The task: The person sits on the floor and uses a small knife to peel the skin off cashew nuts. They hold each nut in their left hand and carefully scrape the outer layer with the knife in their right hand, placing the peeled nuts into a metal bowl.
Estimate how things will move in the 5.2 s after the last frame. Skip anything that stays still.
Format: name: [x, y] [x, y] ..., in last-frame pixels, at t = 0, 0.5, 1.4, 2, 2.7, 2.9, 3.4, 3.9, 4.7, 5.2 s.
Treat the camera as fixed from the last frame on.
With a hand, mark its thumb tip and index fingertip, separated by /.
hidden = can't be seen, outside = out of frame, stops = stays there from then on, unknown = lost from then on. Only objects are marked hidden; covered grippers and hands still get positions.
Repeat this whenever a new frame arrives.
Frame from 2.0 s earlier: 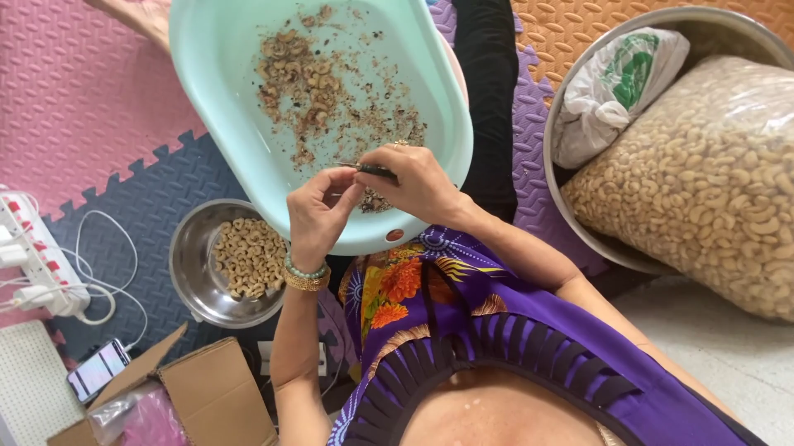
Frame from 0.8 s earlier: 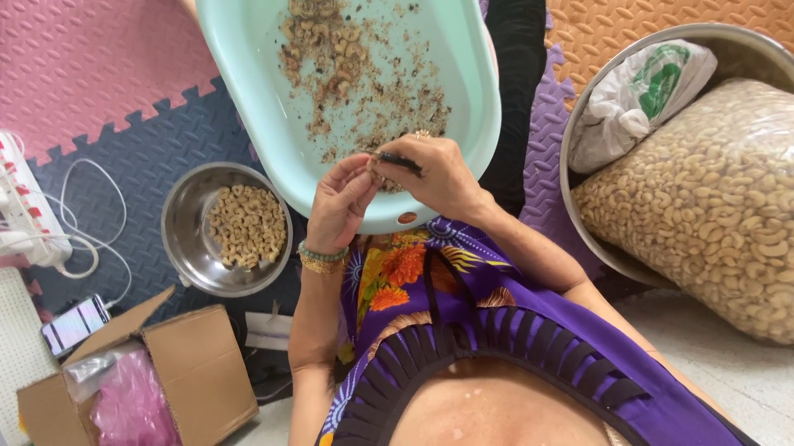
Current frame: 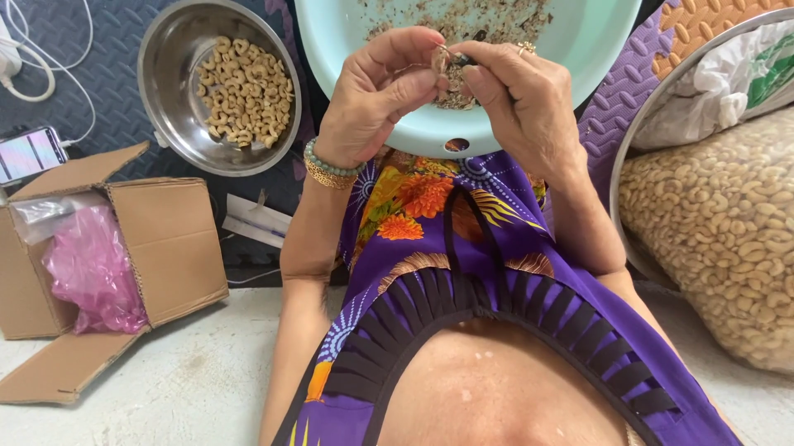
small black-handled knife: [478, 64] [478, 89] [499, 102] [497, 93] [502, 96] [506, 90] [498, 73] [496, 79] [509, 55] [518, 54]
cashew nut: [440, 59] [426, 64] [429, 84] [434, 74] [432, 78] [433, 74] [439, 67] [448, 64] [454, 66] [465, 60]
left hand: [432, 78]/[437, 44] [428, 87]/[427, 47] [433, 109]/[431, 72] [436, 95]/[435, 55] [436, 100]/[435, 63] [433, 98]/[432, 61] [442, 92]/[439, 52] [441, 74]/[442, 59] [451, 57]/[451, 47] [469, 55]/[468, 40]
right hand: [471, 66]/[452, 52] [468, 93]/[454, 73] [459, 101]/[457, 82] [477, 88]/[470, 72] [467, 94]/[465, 76] [470, 90]/[466, 66] [481, 72]/[476, 55] [450, 63]/[462, 60] [459, 57]/[461, 64] [472, 57]/[468, 58]

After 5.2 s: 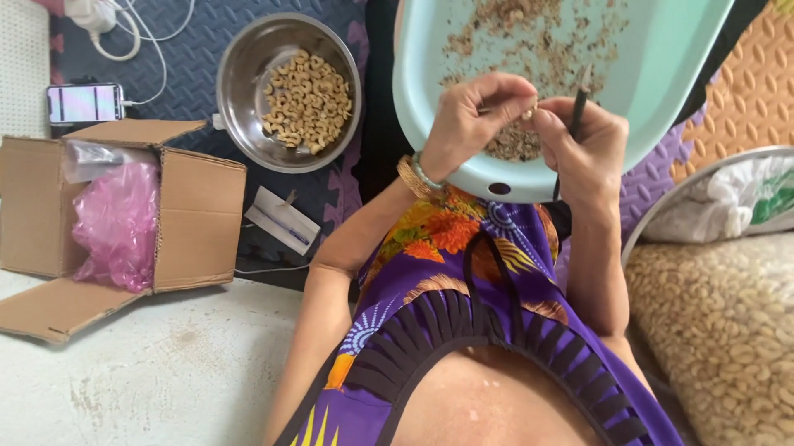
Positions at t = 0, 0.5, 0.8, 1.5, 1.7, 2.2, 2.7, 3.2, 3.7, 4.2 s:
small black-handled knife: [577, 118] [584, 118] [588, 118] [579, 120] [580, 123] [581, 123] [592, 120] [609, 116] [606, 125] [590, 122]
cashew nut: [528, 111] [540, 103] [538, 103] [536, 101] [534, 102] [536, 108] [533, 100] [547, 102] [544, 100] [535, 107]
right hand: [536, 111]/[531, 111] [539, 105]/[538, 102] [539, 107]/[538, 105] [529, 114]/[531, 104] [528, 115]/[530, 105] [525, 120]/[529, 105] [543, 107]/[531, 105] [550, 106]/[552, 100] [545, 105]/[554, 97] [536, 111]/[536, 107]

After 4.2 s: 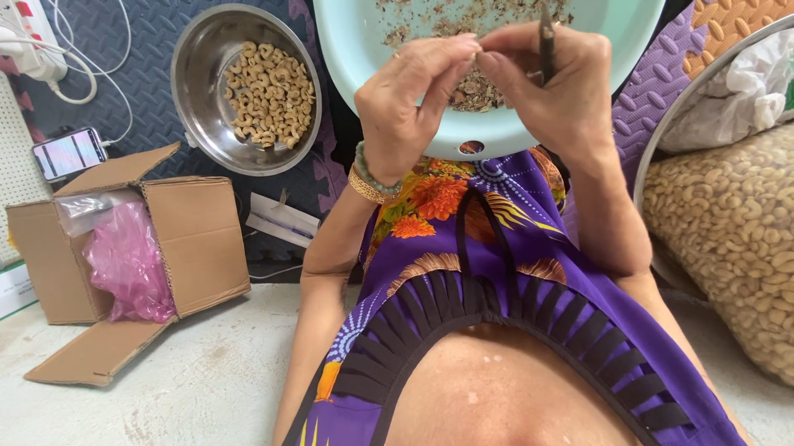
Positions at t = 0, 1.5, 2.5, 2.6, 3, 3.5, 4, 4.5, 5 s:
small black-handled knife: [547, 52] [536, 71] [545, 54] [537, 58] [539, 69] [542, 53] [559, 37] [514, 57] [547, 37]
cashew nut: [478, 48] [472, 52] [456, 59] [452, 56] [473, 53] [478, 61] [472, 52] [468, 56] [463, 65]
left hand: [472, 66]/[470, 48] [463, 68]/[464, 50] [457, 71]/[453, 23] [457, 66]/[453, 35] [462, 67]/[467, 46] [462, 74]/[471, 50] [464, 70]/[474, 39] [461, 72]/[469, 49] [457, 78]/[462, 43]
right hand: [482, 52]/[481, 48] [474, 62]/[477, 55] [498, 47]/[491, 57] [496, 58]/[497, 31] [490, 45]/[487, 43] [497, 35]/[481, 42] [523, 41]/[511, 57] [472, 46]/[487, 41] [515, 11]/[514, 15]

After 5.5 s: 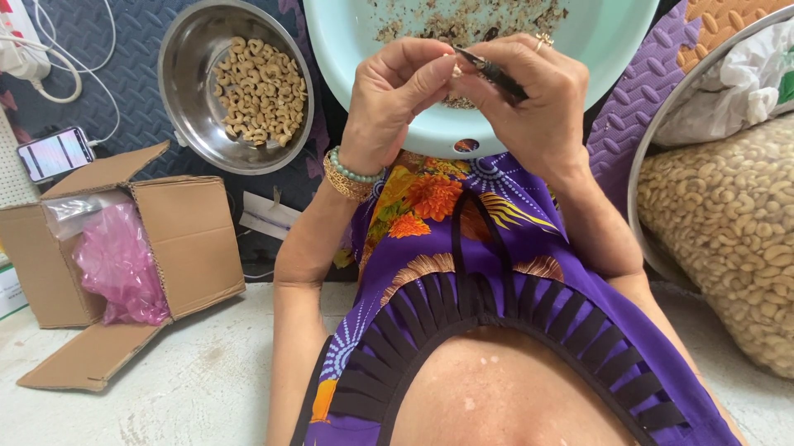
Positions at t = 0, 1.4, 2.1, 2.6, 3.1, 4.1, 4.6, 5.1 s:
small black-handled knife: [499, 78] [515, 60] [570, 45] [562, 48] [527, 37] [509, 60] [508, 70] [506, 76]
cashew nut: [454, 67] [437, 47] hidden hidden hidden hidden hidden hidden
cashew nut: hidden hidden hidden hidden outside [452, 32] [449, 38] [450, 40]
left hand: [447, 67]/[451, 56] [428, 64]/[438, 34] [254, 7]/outside unknown
right hand: [452, 71]/[467, 57] [484, 61]/[480, 43] [547, 40]/[530, 30] [536, 47]/[517, 39] [506, 31]/[503, 1] [501, 56]/[478, 44] [496, 69]/[481, 48] [487, 73]/[480, 49]

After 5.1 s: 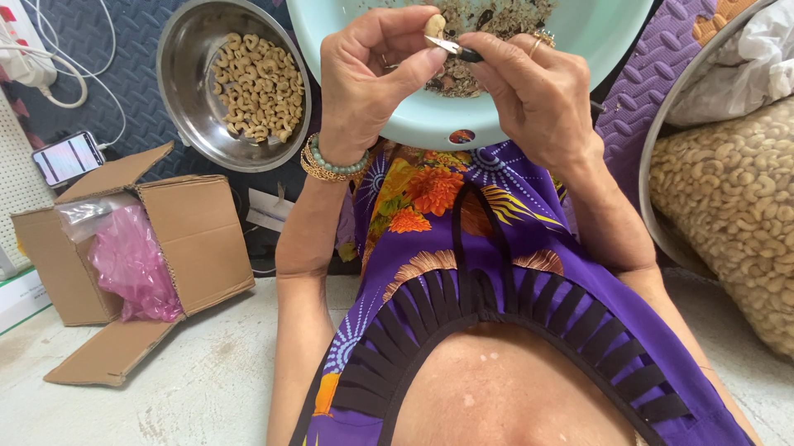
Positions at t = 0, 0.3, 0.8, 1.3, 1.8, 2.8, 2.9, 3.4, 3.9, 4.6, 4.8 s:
small black-handled knife: [496, 63] [495, 65] [519, 38] [511, 62] [512, 70] [506, 68] [512, 65] [518, 44] [508, 35] [499, 89] [502, 89]
cashew nut: [434, 28] [430, 29] [443, 48] [439, 36] [443, 41] [447, 47] [448, 45] [455, 48] [457, 51] [440, 49] [440, 52]
left hand: [440, 56]/[434, 16] [438, 52]/[433, 16] [452, 66]/[446, 35] [427, 53]/[440, 20] [427, 54]/[440, 20] [430, 57]/[443, 27] [436, 57]/[445, 34] [443, 63]/[451, 25] [458, 80]/[462, 25] [443, 77]/[440, 28] [446, 77]/[441, 29]
right hand: [477, 60]/[468, 37] [473, 57]/[465, 35] [499, 25]/[498, 5] [495, 60]/[478, 40] [486, 66]/[476, 46] [485, 61]/[477, 42] [474, 60]/[487, 49] [473, 46]/[485, 25] [494, 44]/[481, 22] [477, 90]/[468, 68] [480, 88]/[474, 66]

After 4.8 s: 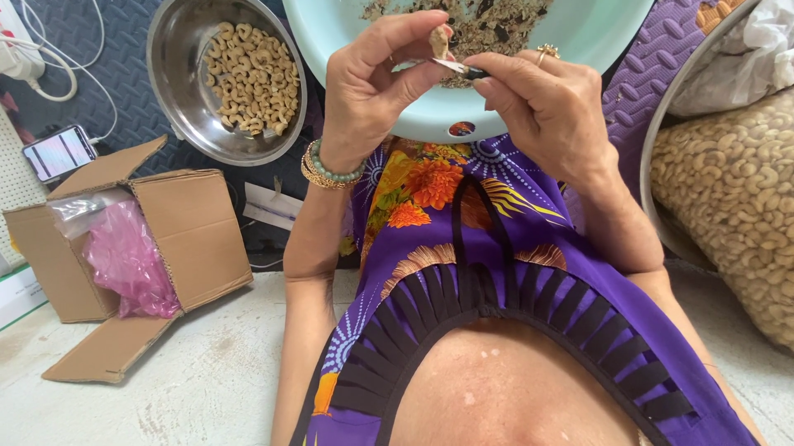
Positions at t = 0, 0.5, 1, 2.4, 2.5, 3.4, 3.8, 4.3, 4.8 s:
small black-handled knife: [502, 82] [515, 76] [530, 47] [491, 74] [499, 71] [513, 53] [506, 69] [500, 75] [501, 76]
cashew nut: [439, 43] [438, 53] [438, 57] [429, 44] [431, 41] [457, 52] [445, 43] stops
left hand: [445, 70]/[440, 19] [440, 80]/[440, 31] [435, 80]/[446, 35] [436, 72]/[427, 31] [441, 65]/[425, 32] [448, 70]/[460, 38] [444, 65]/[449, 36] [446, 63]/[449, 32] [447, 66]/[440, 35]
right hand: [481, 81]/[474, 57] [476, 72]/[476, 51] [506, 36]/[500, 17] [479, 75]/[469, 55] [474, 70]/[467, 48] [477, 42]/[480, 38] [493, 67]/[476, 43] [483, 69]/[472, 45] [479, 63]/[473, 40]

